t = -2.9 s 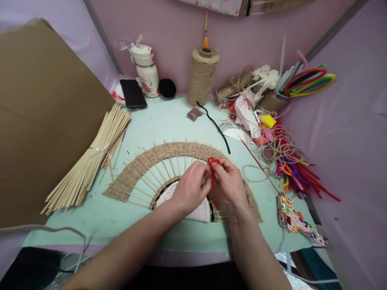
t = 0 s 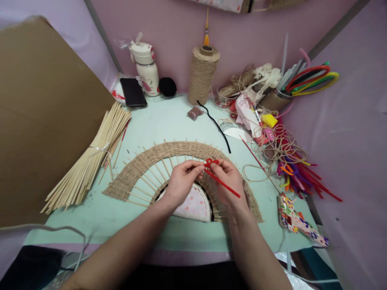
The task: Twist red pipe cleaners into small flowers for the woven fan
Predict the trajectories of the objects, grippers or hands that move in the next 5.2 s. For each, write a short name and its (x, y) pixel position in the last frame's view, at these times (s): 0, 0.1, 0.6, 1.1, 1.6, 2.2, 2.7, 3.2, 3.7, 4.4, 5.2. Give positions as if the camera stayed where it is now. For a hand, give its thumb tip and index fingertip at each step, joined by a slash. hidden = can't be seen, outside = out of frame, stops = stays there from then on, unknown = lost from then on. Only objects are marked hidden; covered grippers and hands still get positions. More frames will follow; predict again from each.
red pipe cleaner with loops: (209, 165) (210, 165) (210, 166) (205, 169) (205, 168) (200, 168) (205, 170) (204, 168) (203, 171) (204, 169) (206, 166)
left hand: (207, 166)/(206, 165) (206, 166)/(206, 168) (209, 168)/(208, 174) (204, 165)/(200, 166) (203, 161)/(199, 162) (203, 163)/(198, 170) (204, 164)/(200, 170) (203, 162)/(203, 166) (201, 166)/(202, 167) (203, 164)/(201, 165) (203, 165)/(207, 162)
right hand: (211, 163)/(212, 165) (211, 162)/(212, 165) (210, 162)/(212, 166) (203, 169)/(202, 172) (203, 168)/(203, 166) (205, 169)/(204, 167) (213, 164)/(209, 161) (206, 168)/(206, 167) (203, 170)/(203, 173) (203, 169)/(203, 172) (206, 166)/(208, 171)

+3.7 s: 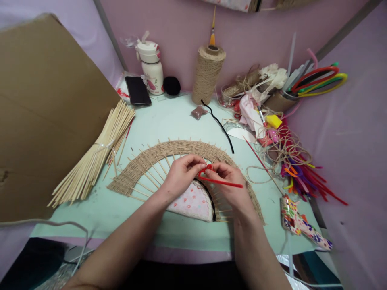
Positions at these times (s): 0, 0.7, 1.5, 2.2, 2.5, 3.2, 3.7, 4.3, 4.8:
left hand: (204, 165)/(205, 166) (207, 163)/(205, 164) (207, 164)/(210, 161) (210, 165)/(210, 165) (210, 165)/(207, 166) (204, 164)/(206, 165) (212, 169)/(207, 167) (209, 169)/(210, 171) (208, 165)/(205, 169)
right hand: (206, 170)/(206, 172) (206, 169)/(207, 171) (209, 165)/(211, 170) (210, 164)/(212, 165) (210, 164)/(210, 165) stops

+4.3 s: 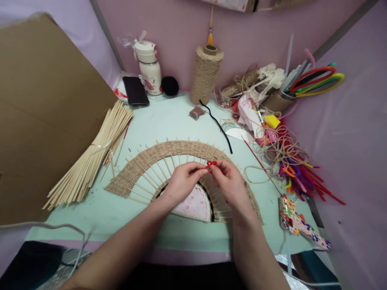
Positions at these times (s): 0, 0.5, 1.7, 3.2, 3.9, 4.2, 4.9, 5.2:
red pipe cleaner with loops: (210, 165) (207, 166) (210, 163) (209, 165) (206, 167) (202, 169) (208, 165) (205, 167)
left hand: (207, 170)/(208, 172) (206, 166)/(203, 170) (208, 166)/(204, 163) (203, 169)/(210, 170) (204, 171)/(205, 173) (201, 175)/(198, 176) (205, 165)/(201, 168) (204, 168)/(199, 171)
right hand: (210, 165)/(208, 167) (209, 166)/(208, 167) (210, 163)/(210, 166) (207, 164)/(210, 167) (207, 167)/(206, 169) (202, 170)/(201, 173) (207, 164)/(207, 168) (205, 167)/(206, 170)

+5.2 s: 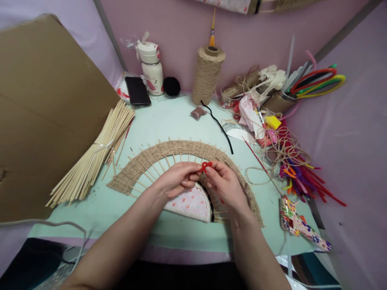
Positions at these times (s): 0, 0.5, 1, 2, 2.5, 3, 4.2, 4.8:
left hand: (205, 167)/(200, 171) (203, 169)/(199, 172) (202, 173)/(199, 174) (201, 172)/(201, 174) (209, 169)/(206, 170) (204, 171)/(204, 171) (206, 165)/(206, 160) (212, 162)/(208, 167)
right hand: (206, 167)/(206, 170) (203, 171)/(203, 172) (203, 170)/(204, 173) (202, 169)/(203, 171) (207, 165)/(209, 165) (206, 165)/(205, 167) (212, 162)/(211, 163) (211, 163)/(209, 164)

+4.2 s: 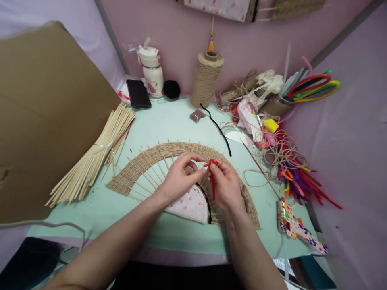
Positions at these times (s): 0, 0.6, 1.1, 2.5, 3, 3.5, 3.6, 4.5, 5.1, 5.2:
red pipe cleaner with loops: (211, 166) (209, 167) (210, 166) (203, 169) (207, 166) (214, 164) (215, 164) (213, 163) (210, 165) (210, 165)
left hand: (205, 167)/(204, 162) (210, 164)/(206, 169) (209, 161)/(204, 166) (205, 168)/(201, 158) (207, 168)/(203, 160) (217, 163)/(211, 160) (219, 161)/(214, 159) (216, 163)/(205, 158) stops
right hand: (211, 163)/(210, 165) (209, 165)/(207, 166) (209, 164)/(206, 165) (210, 166)/(211, 165) (219, 164)/(221, 162) (219, 164)/(219, 163) (221, 165)/(220, 162) (220, 164)/(220, 161) (216, 166)/(209, 162) (216, 166)/(210, 162)

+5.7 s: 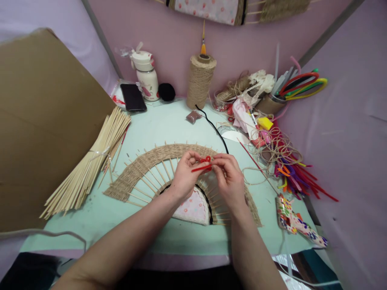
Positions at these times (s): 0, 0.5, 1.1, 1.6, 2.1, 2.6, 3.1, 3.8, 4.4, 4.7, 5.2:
left hand: (213, 162)/(200, 159) (214, 166)/(203, 160) (213, 167)/(203, 160) (216, 167)/(207, 163) (210, 161)/(205, 160) (212, 163)/(205, 161) (212, 162)/(205, 159) (213, 163)/(206, 160) (216, 169)/(209, 160) (217, 170)/(208, 160) (215, 166)/(208, 161)

